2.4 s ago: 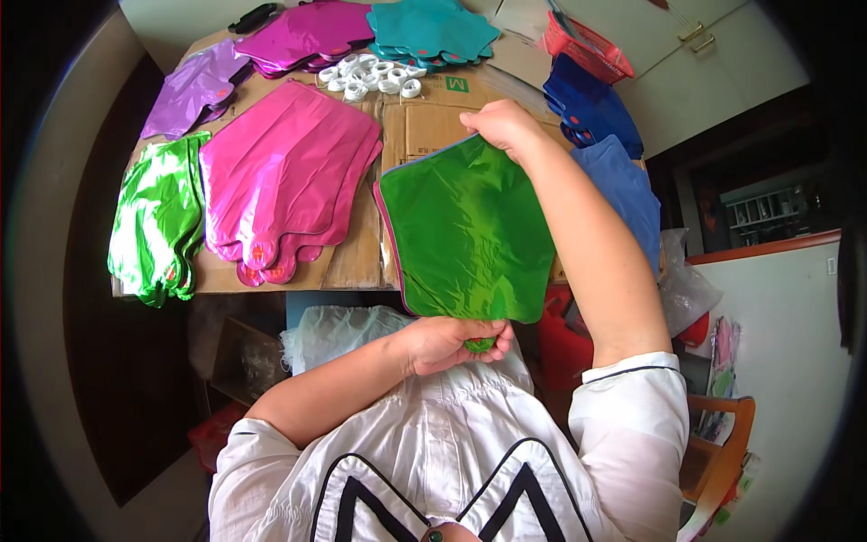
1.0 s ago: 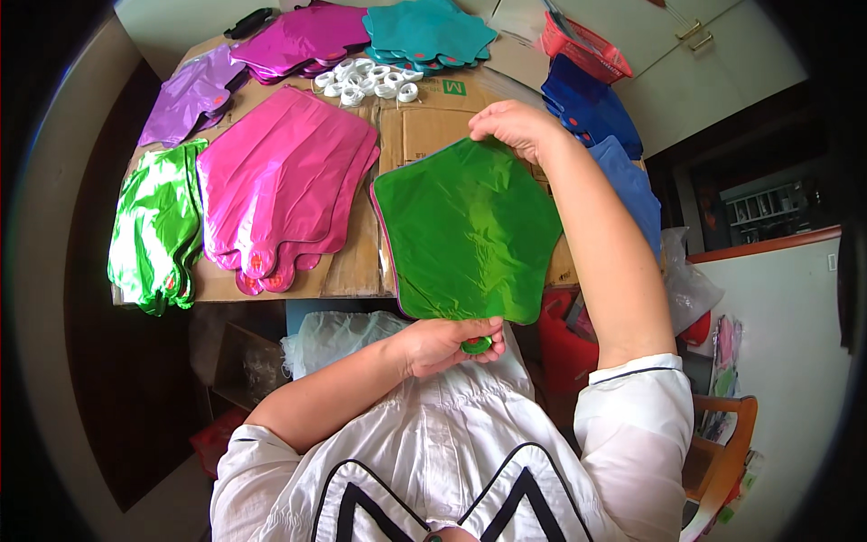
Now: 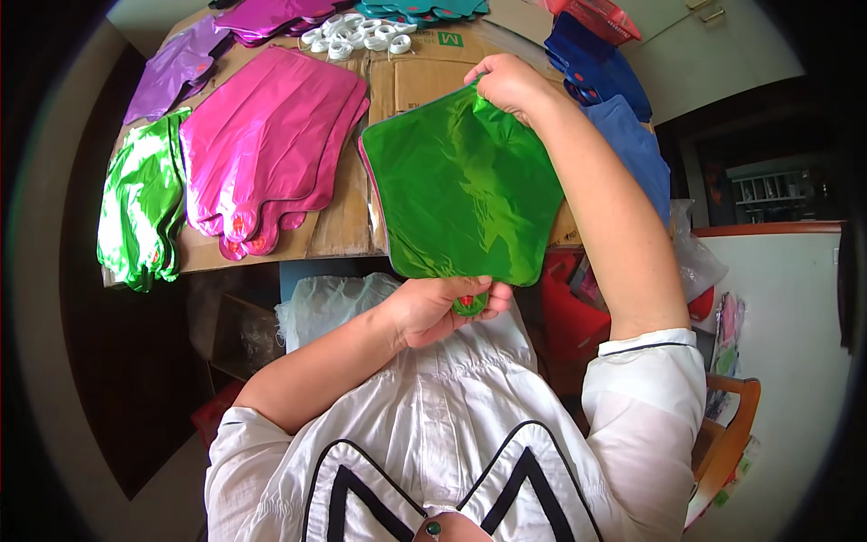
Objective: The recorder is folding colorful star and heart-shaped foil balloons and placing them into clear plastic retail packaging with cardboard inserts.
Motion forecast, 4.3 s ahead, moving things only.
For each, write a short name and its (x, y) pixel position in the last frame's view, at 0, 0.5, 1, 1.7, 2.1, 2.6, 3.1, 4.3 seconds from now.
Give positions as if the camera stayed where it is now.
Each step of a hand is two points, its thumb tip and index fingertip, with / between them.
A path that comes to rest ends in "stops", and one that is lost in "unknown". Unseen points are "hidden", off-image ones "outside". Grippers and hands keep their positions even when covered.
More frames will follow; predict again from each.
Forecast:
right hand: (482, 82)/(464, 84) (486, 87)/(467, 86) (468, 83)/(479, 93) (469, 82)/(475, 78) (463, 86)/(464, 90) (487, 89)/(467, 90) (486, 89)/(469, 85) (430, 72)/(432, 65)

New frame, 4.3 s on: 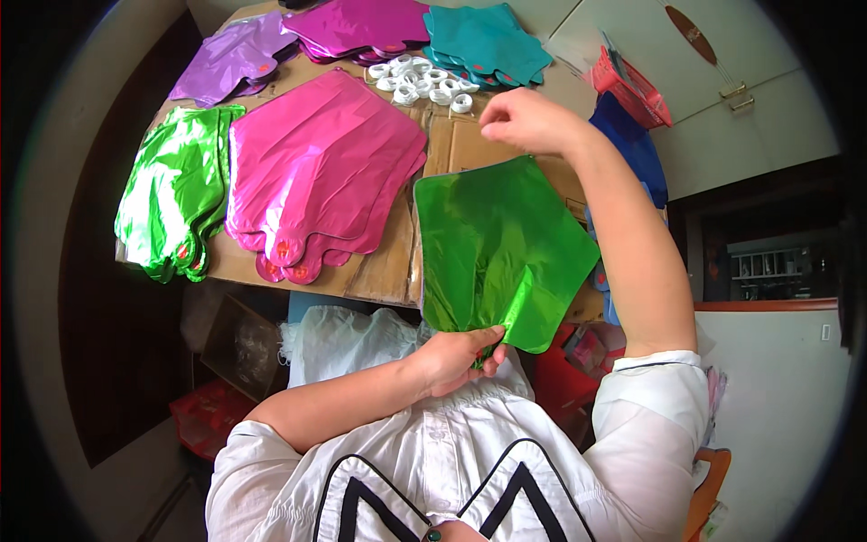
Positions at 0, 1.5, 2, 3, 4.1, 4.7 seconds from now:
right hand: (486, 138)/(488, 129) (516, 160)/(510, 153) (523, 164)/(513, 155) (524, 161)/(511, 153) (496, 173)/(484, 150) (457, 193)/(433, 186)

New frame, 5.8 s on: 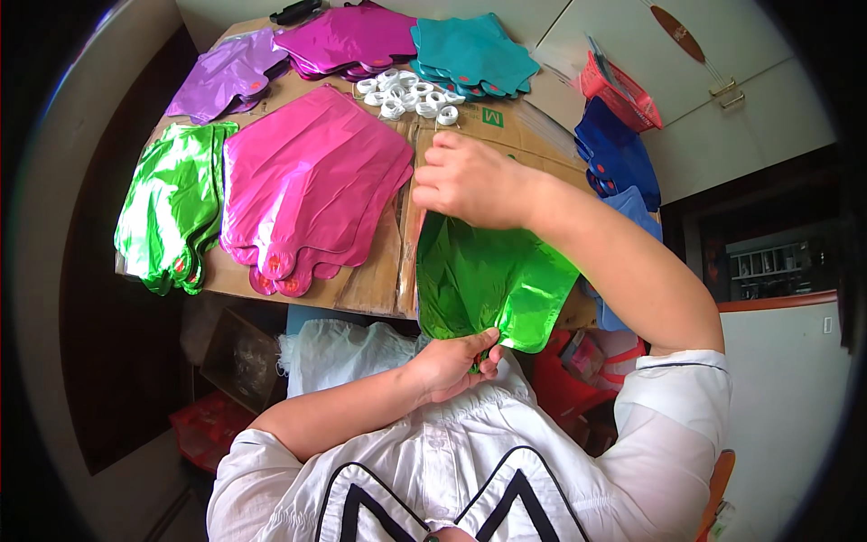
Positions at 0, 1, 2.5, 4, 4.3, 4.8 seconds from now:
stack of star foil balloons, green on top and pink underneath: (496, 264) (504, 273) (514, 272) (514, 266) (515, 265) (509, 247)
left hand: (494, 328)/(498, 344) (496, 328)/(494, 344) (497, 330)/(490, 338) (457, 314)/(492, 212) (449, 314)/(491, 212) (461, 307)/(489, 198)
right hand: (436, 199)/(441, 200) (478, 241)/(481, 233) (502, 247)/(502, 242) (533, 350)/(532, 363) (567, 260)/(550, 263) (559, 238)/(556, 241)

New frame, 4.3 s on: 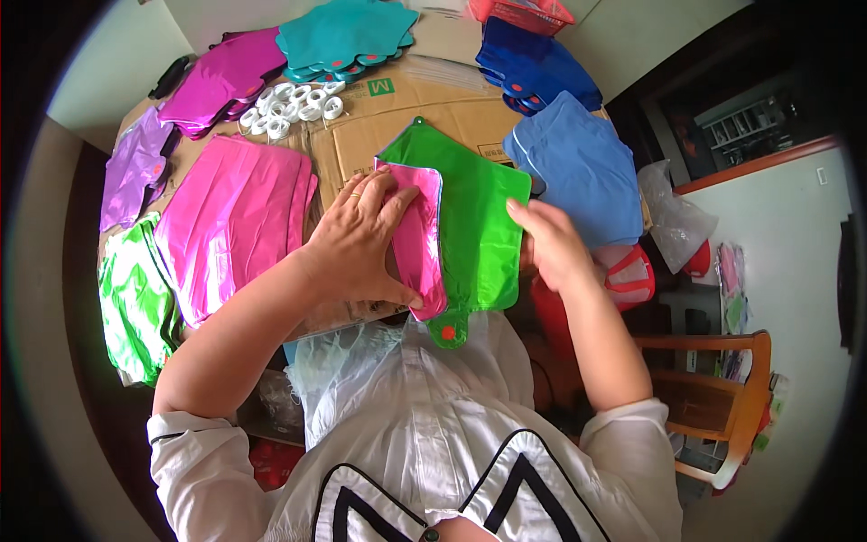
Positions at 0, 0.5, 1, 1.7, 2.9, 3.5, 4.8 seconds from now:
stack of star foil balloons, green on top and pink underneath: (457, 226) (448, 208) (446, 209) (442, 210) (430, 208) stops
left hand: (411, 299)/(410, 184) (420, 288)/(404, 171) (425, 287)/(401, 170) (424, 290)/(397, 159) unknown
right hand: (511, 200)/(496, 208) (500, 177)/(498, 181) (494, 159)/(504, 169) (484, 238)/(494, 206) (447, 218)/(447, 205) (428, 231)/(415, 209) (420, 174)/(419, 138)

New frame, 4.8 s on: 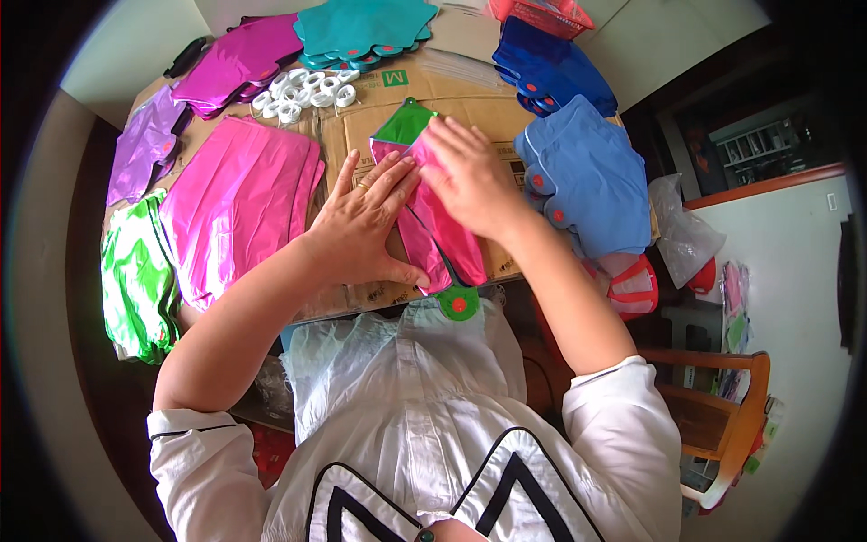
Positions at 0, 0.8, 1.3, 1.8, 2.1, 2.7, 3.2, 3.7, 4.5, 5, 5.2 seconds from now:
stack of star foil balloons, green on top and pink underneath: (433, 203) (430, 203) (428, 202) (429, 204) (430, 204) (451, 204) stops
left hand: (421, 281)/(416, 169) (422, 282)/(419, 165) (422, 281)/(430, 156) (420, 277)/(420, 145) (421, 278)/(410, 137) (417, 277)/(413, 158) stops
right hand: (427, 167)/(429, 131) (424, 208)/(440, 156) (421, 212)/(440, 158) (422, 229)/(446, 155) (442, 228)/(466, 147) (465, 221)/(461, 186) (461, 223)/(459, 186) (462, 223)/(459, 187) (458, 227)/(444, 178) stops

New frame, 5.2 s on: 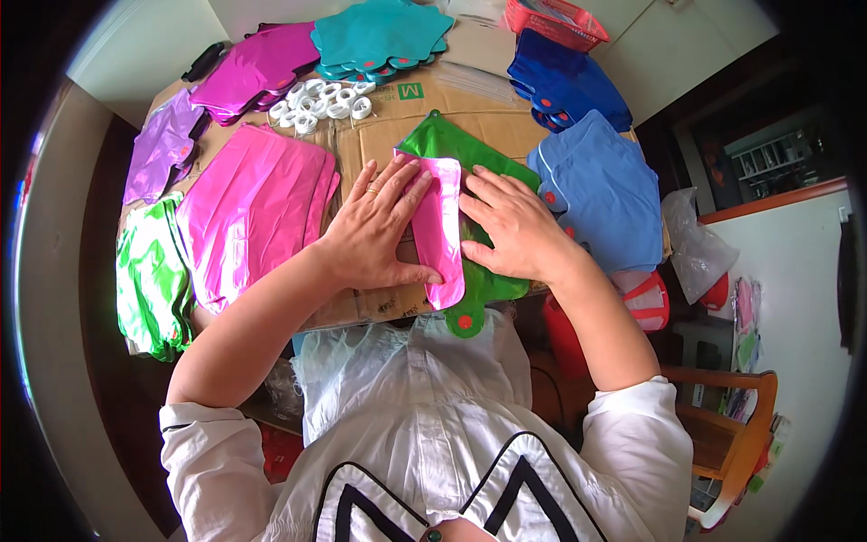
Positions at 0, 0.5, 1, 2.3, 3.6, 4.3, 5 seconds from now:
stack of star foil balloons, green on top and pink underneath: (463, 222) (463, 220) (461, 219) (464, 216) (459, 248) (450, 246) (442, 244)
left hand: (436, 279)/(430, 171) (438, 278)/(428, 172) (435, 279)/(422, 170) (443, 355)/(435, 340) (469, 340)/(461, 358) (469, 330)/(469, 339) (467, 327)/(474, 335)
right hand: (468, 243)/(458, 193) (469, 243)/(460, 192) (469, 233)/(449, 175) (438, 181)/(452, 175) (466, 154)/(481, 164) (454, 167)/(464, 168) (416, 132)/(442, 145)

